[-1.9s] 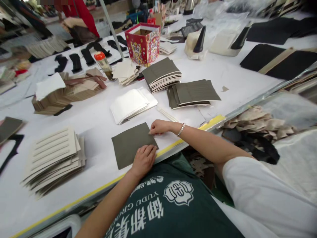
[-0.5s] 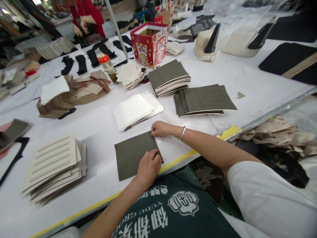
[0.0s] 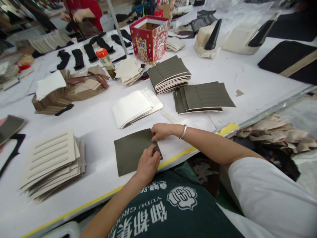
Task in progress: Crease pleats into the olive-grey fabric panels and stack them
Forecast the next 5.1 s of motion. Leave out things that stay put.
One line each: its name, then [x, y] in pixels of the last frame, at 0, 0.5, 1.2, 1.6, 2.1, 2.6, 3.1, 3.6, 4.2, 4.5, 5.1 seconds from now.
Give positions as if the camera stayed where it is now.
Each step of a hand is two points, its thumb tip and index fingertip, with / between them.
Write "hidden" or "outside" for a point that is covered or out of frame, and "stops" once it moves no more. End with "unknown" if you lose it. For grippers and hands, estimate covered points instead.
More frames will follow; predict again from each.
left hand: [158, 157]/[158, 157] [158, 156]/[158, 157] [159, 156]/[158, 157] [136, 163]/[142, 157] [140, 172]/[146, 163] [134, 182]/[140, 172] [128, 175]/[128, 171] [141, 165]/[139, 156] [133, 154]/[131, 151] [134, 147]/[135, 142] [132, 143]/[132, 138]
right hand: [153, 141]/[156, 140] [156, 140]/[157, 139] [153, 132]/[154, 132] [159, 131]/[157, 127] [160, 166]/[152, 163] [155, 171]/[147, 167] [154, 166]/[148, 164] [144, 162]/[143, 154] [143, 153]/[144, 148] [139, 147]/[137, 143] [139, 139]/[139, 137]

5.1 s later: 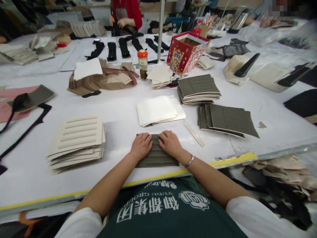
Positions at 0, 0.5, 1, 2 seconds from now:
left hand: [152, 142]/[153, 137] [152, 147]/[152, 143] [148, 141]/[148, 141] [154, 141]/[148, 147]
right hand: [160, 140]/[159, 138] [157, 146]/[154, 141] [163, 141]/[163, 141] [167, 140]/[163, 139]

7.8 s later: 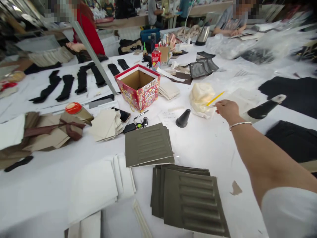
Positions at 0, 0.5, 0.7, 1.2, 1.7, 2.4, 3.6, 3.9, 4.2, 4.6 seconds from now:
small glue brush: [216, 106] [194, 142] [180, 165] outside outside outside outside outside outside outside

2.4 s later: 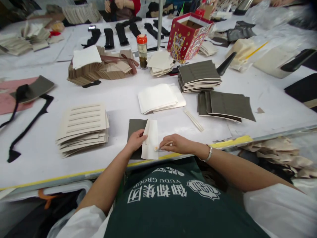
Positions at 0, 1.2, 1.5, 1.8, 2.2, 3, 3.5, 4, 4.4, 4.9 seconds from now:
small glue brush: [164, 145] [161, 162] [162, 138] [163, 140] [158, 148] [161, 153] [159, 154] [162, 127] [164, 143] [157, 124]
right hand: [161, 145]/[160, 145] [158, 162]/[157, 162] [160, 137]/[161, 141] [160, 141]/[160, 144] [159, 144]/[161, 150] [163, 155]/[160, 156] [165, 157]/[160, 158] [159, 132]/[159, 134] [161, 142]/[163, 146] [156, 121]/[159, 125]

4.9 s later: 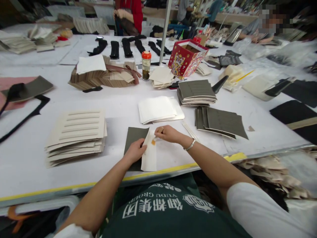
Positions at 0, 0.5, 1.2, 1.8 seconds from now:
small glue brush: [158, 136] [159, 129] [157, 127] [162, 139]
right hand: [157, 132]/[159, 137] [156, 125]/[158, 131] [157, 122]/[158, 128] [161, 145]/[159, 144]

